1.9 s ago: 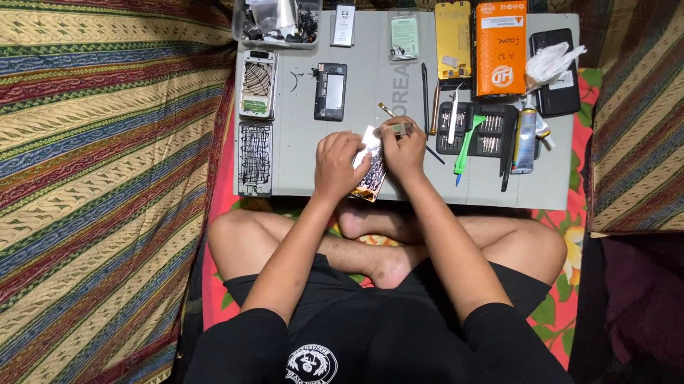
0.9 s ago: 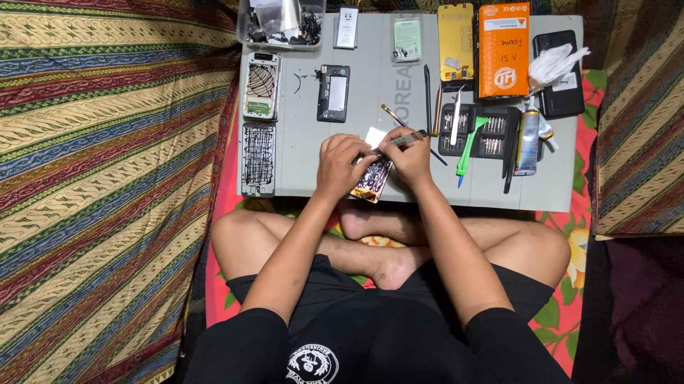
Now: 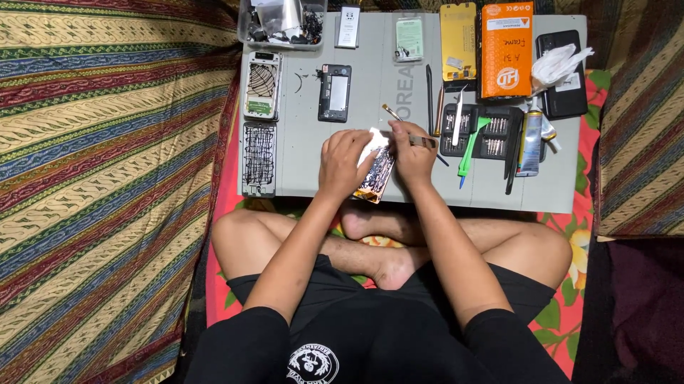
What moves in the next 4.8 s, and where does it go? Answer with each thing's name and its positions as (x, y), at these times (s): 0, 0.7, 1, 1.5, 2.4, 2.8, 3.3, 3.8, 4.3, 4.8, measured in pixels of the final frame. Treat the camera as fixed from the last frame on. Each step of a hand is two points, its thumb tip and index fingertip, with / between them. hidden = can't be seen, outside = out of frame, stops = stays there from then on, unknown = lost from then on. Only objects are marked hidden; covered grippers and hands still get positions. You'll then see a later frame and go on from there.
flat metal scraper blade: (415, 140) (411, 140) (412, 140) (410, 141) (408, 141) (408, 142) (408, 142) (405, 143) stops
right hand: (396, 124)/(388, 128) (398, 122)/(388, 121) (398, 122)/(387, 121) (394, 125)/(385, 123) (394, 125)/(385, 125) (393, 126)/(385, 125) (392, 127)/(383, 126) (389, 128)/(382, 128) (384, 131)/(382, 128) (384, 132)/(382, 129)

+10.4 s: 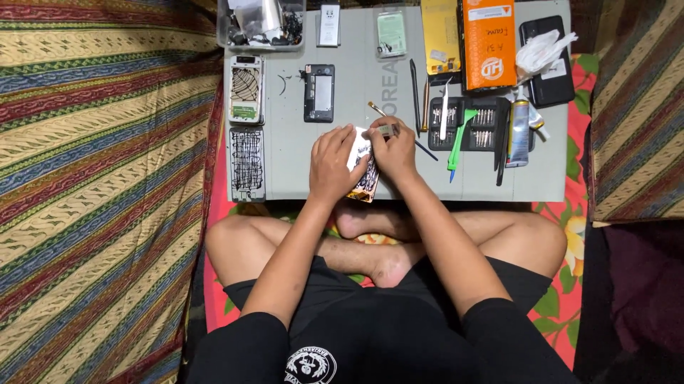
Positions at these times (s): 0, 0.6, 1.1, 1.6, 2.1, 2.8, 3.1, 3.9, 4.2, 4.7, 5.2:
shiny phone screen panel with black glue: (361, 163) (361, 164) (362, 163) (363, 164) (352, 163) (345, 159) stops
flat metal scraper blade: (385, 130) (388, 130) (396, 132) (400, 131) (397, 129) (378, 144) hidden hidden hidden hidden hidden
left hand: (369, 154)/(356, 133) (368, 155)/(356, 134) (369, 154)/(361, 145) (368, 154)/(359, 139) (355, 161)/(360, 133) (347, 159)/(359, 134) (347, 158)/(360, 135) (364, 166)/(361, 136) stops
right hand: (372, 132)/(370, 131) (372, 132)/(372, 130) (389, 119)/(382, 116) (399, 123)/(390, 113) (383, 128)/(391, 114) (385, 154)/(381, 142) (379, 160)/(377, 155) (376, 158)/(374, 150) (375, 158)/(373, 148) (375, 155)/(372, 145) (374, 151)/(370, 142)

